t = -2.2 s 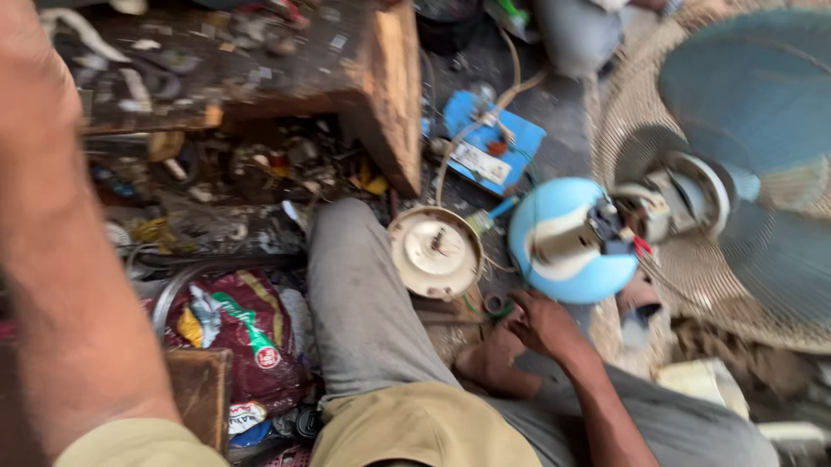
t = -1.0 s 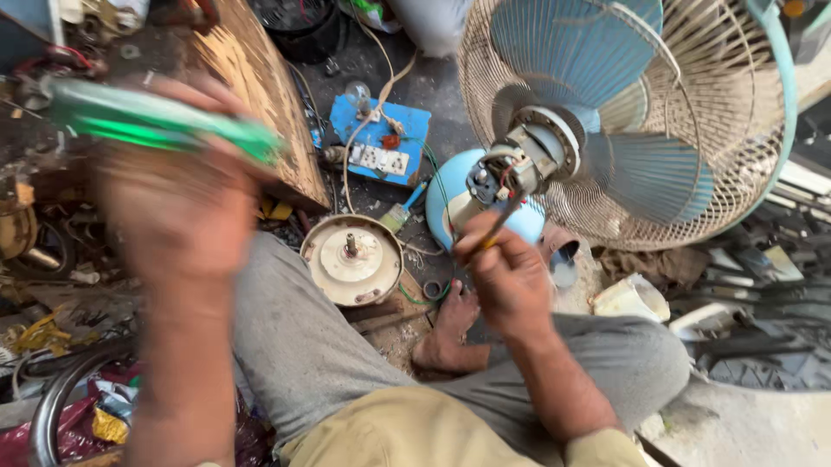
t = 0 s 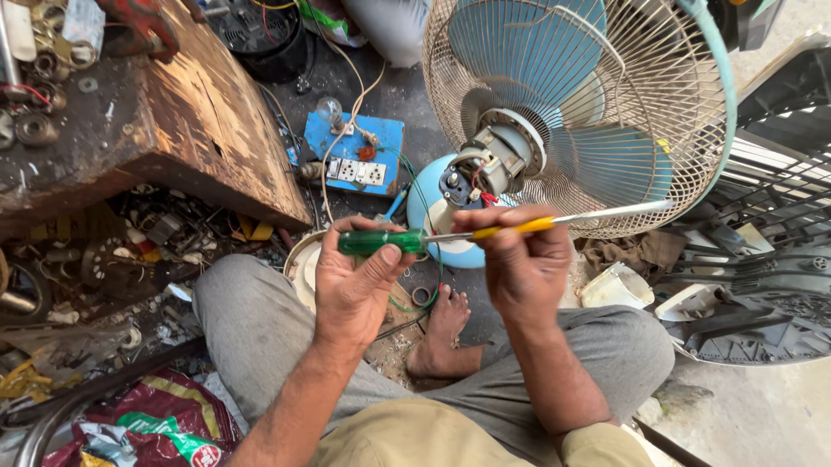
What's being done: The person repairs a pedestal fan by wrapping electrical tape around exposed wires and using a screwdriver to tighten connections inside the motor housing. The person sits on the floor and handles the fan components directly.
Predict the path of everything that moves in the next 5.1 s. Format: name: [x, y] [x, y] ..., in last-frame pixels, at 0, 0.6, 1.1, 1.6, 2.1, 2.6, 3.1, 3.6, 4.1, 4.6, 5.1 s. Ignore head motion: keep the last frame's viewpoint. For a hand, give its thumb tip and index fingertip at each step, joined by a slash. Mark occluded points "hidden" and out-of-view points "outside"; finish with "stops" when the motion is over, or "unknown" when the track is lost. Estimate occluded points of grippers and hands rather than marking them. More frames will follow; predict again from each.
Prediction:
green screwdriver handle: [382, 243] [339, 229] [577, 87] [526, 99] [550, 107] [553, 125] [531, 118] [527, 128] [538, 119] [527, 114] [536, 114]
screwdriver shaft with yellow sleeve: [535, 224] [436, 206] [497, 172] [490, 182] [495, 177] [502, 179] [489, 173] [482, 176] [483, 172] stops
left hand: [391, 251]/[370, 225] [393, 227]/[315, 180] [480, 198]/[494, 161] [486, 193]/[470, 189] [479, 188]/[481, 182] [480, 224]/[464, 204] [480, 221]/[467, 205] [480, 221]/[467, 201] [472, 217]/[466, 193] stops
right hand: [504, 232]/[505, 218] [424, 267]/[427, 245] [495, 141]/[654, 25] [474, 148]/[573, 42] [493, 145]/[595, 54] [497, 153]/[548, 69] [488, 136]/[524, 53] [493, 129]/[530, 45] [506, 120]/[536, 39] [500, 113]/[527, 32] [502, 108]/[540, 28]

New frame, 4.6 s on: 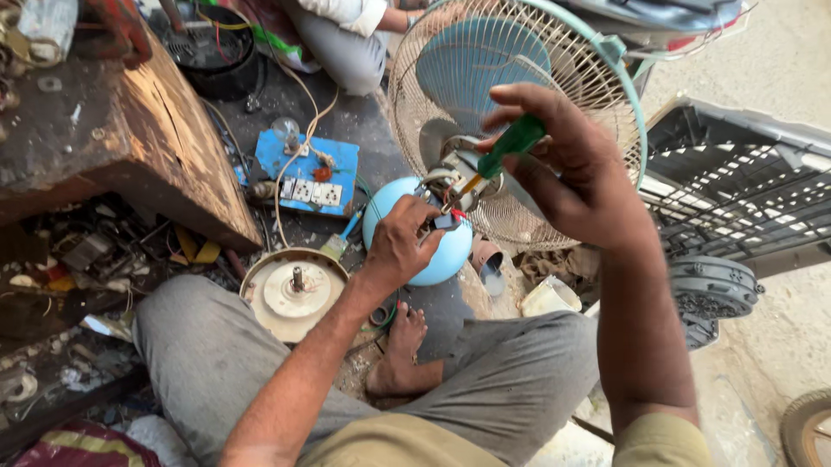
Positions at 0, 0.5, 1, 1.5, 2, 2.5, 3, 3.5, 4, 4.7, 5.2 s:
green screwdriver handle: [512, 144] [513, 144] [516, 143] [512, 133] [506, 136] [551, 122] [411, 264] [353, 322] [364, 308] stops
screwdriver shaft with yellow sleeve: [469, 187] [469, 187] [470, 190] [467, 183] [465, 186] [483, 175] [441, 248] [415, 294] [398, 324] stops
left hand: [440, 230]/[434, 211] [440, 232]/[435, 212] [441, 235]/[437, 215] [436, 238]/[432, 212] [437, 242]/[422, 203] [418, 231]/[407, 201] [359, 233]/[355, 216] [295, 295]/[295, 281] [312, 295]/[309, 277] [378, 262]/[378, 257] [293, 248]/[278, 235]
right hand: [484, 142]/[510, 81] [481, 138]/[515, 79] [479, 148]/[500, 83] [484, 133]/[514, 85] [484, 137]/[515, 77] [532, 124]/[583, 80] [416, 303]/[391, 278] [367, 321]/[362, 315] [406, 323]/[391, 284] [457, 272]/[461, 247] [462, 278]/[466, 252]

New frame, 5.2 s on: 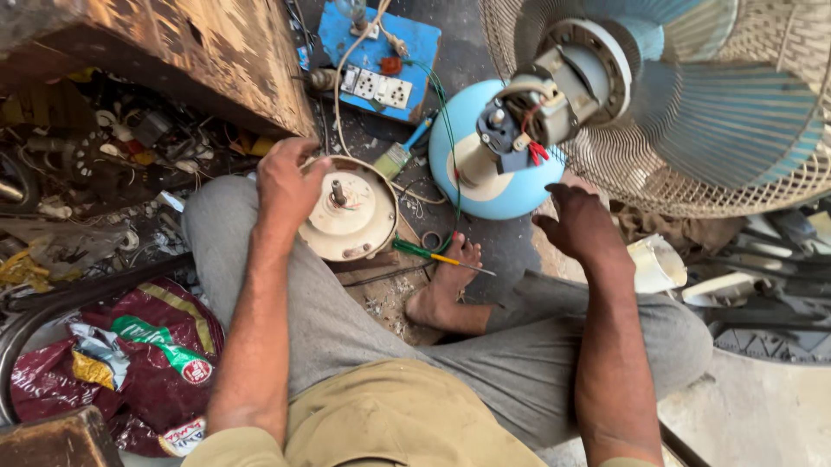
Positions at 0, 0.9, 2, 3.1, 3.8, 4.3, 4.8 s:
left hand: [331, 156]/[316, 136] [322, 66]/[323, 65] [70, 352]/[14, 319] outside unknown
right hand: [535, 222]/[549, 189] [509, 221]/[517, 185] [443, 256]/[437, 213] [272, 304]/[263, 206] unknown

